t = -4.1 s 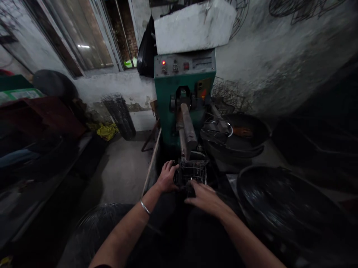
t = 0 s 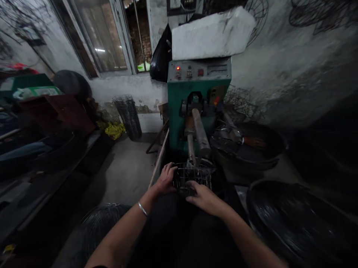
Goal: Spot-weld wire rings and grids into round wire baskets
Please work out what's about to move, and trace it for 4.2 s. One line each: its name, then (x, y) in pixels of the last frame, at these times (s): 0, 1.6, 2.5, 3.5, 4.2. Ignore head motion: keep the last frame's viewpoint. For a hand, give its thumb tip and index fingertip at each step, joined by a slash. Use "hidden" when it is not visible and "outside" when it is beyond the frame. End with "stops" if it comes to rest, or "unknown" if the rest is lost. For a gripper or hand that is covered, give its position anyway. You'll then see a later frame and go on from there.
round wire basket: (193, 179) (199, 173) (198, 168) (193, 180) (198, 179)
left hand: (179, 188)/(178, 167) (190, 189)/(187, 165) (189, 173)/(184, 154) (181, 190)/(179, 167) (187, 192)/(184, 168)
right hand: (188, 197)/(184, 185) (203, 185)/(197, 178) (207, 195)/(201, 194) (190, 200)/(186, 187) (198, 189)/(193, 186)

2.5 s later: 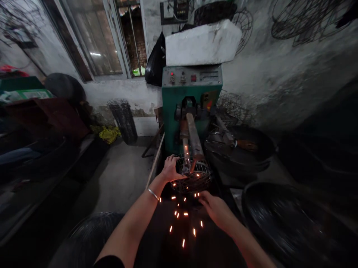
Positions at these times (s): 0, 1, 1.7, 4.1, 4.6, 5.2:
round wire basket: (194, 173) (189, 186) (194, 184) (188, 172) (187, 173) (194, 187)
left hand: (185, 178)/(180, 158) (177, 196)/(174, 172) (183, 198)/(180, 173) (177, 185)/(168, 159) (176, 184)/(167, 161) (183, 202)/(181, 175)
right hand: (203, 201)/(197, 199) (186, 207)/(181, 193) (194, 195)/(189, 192) unknown

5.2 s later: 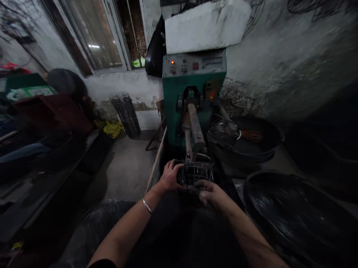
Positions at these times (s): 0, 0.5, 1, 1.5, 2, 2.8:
round wire basket: (195, 176) (196, 176) (197, 172) (198, 169) (197, 167) (194, 165)
left hand: (184, 190)/(182, 165) (186, 190)/(185, 166) (189, 187)/(186, 164) (191, 184)/(188, 161) (191, 180)/(187, 157) (189, 168)/(183, 149)
right hand: (201, 194)/(196, 189) (196, 188)/(191, 185) (196, 185)/(192, 182) (198, 182)/(194, 178) (205, 183)/(198, 177) (210, 199)/(203, 196)

